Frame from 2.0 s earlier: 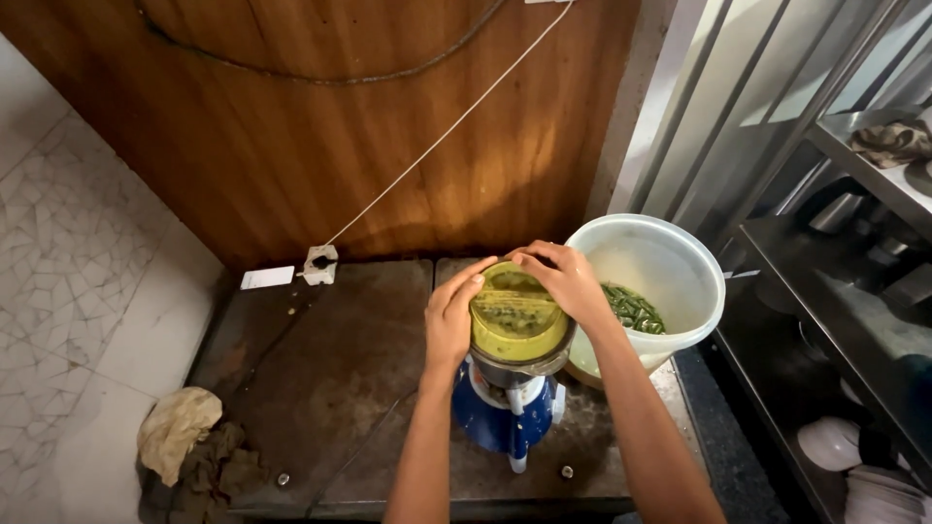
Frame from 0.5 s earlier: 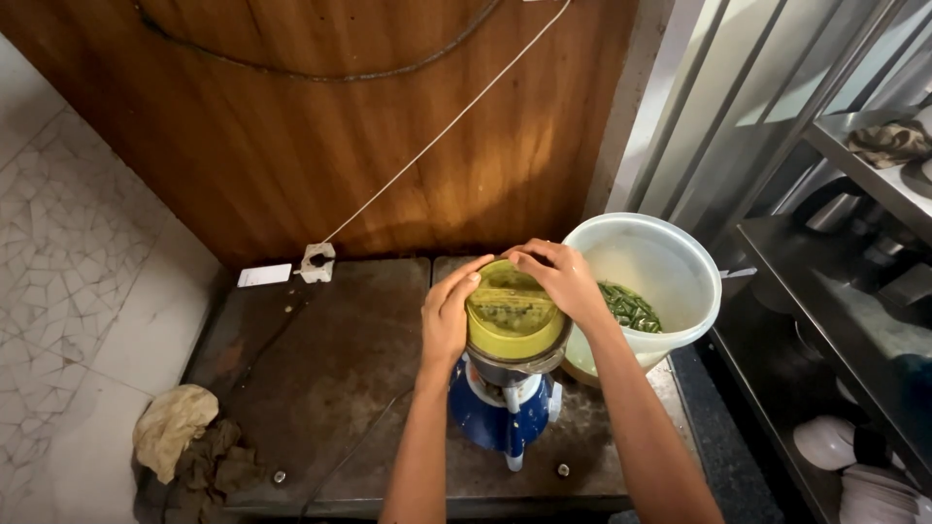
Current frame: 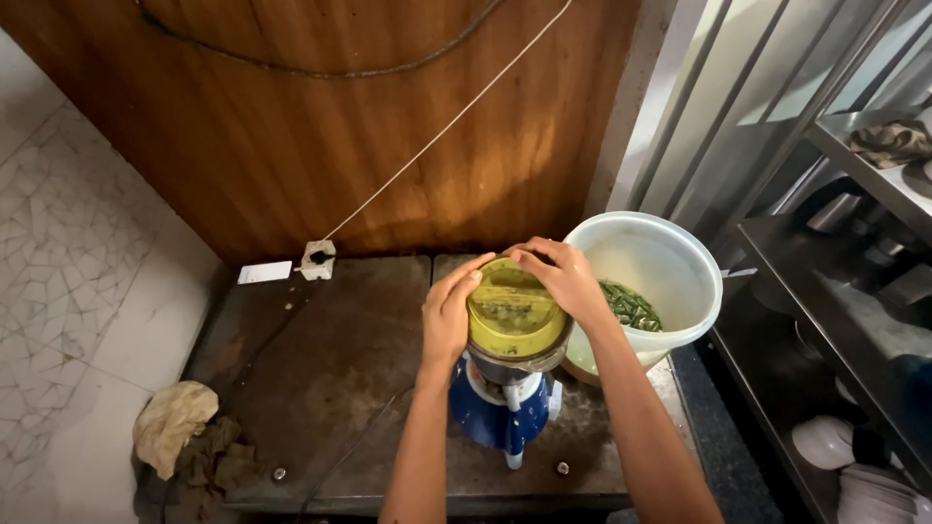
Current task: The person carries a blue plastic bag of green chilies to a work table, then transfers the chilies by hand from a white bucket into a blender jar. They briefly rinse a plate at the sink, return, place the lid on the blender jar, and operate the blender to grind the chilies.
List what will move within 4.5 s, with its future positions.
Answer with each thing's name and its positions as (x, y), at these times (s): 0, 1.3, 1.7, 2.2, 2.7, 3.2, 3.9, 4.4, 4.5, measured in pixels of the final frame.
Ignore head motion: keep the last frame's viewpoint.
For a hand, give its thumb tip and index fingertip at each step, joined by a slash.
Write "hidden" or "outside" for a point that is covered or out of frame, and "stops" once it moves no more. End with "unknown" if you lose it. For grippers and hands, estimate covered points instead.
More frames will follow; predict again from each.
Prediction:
white blender control knob: (555, 399) (555, 399) (555, 399) (555, 399) (555, 399) (555, 399) (555, 399) (566, 383) (565, 381)
left hand: (474, 274)/(489, 256) (475, 274)/(489, 255) (471, 267)/(486, 248) (514, 232)/(503, 238) (527, 220)/(520, 230) stops
right hand: (518, 256)/(514, 257) (520, 254)/(516, 255) (520, 251)/(516, 252) (529, 240)/(529, 244) (553, 228)/(541, 233) (563, 244)/(571, 216) (591, 357)/(571, 363) (562, 385)/(568, 370) (562, 387)/(566, 367)

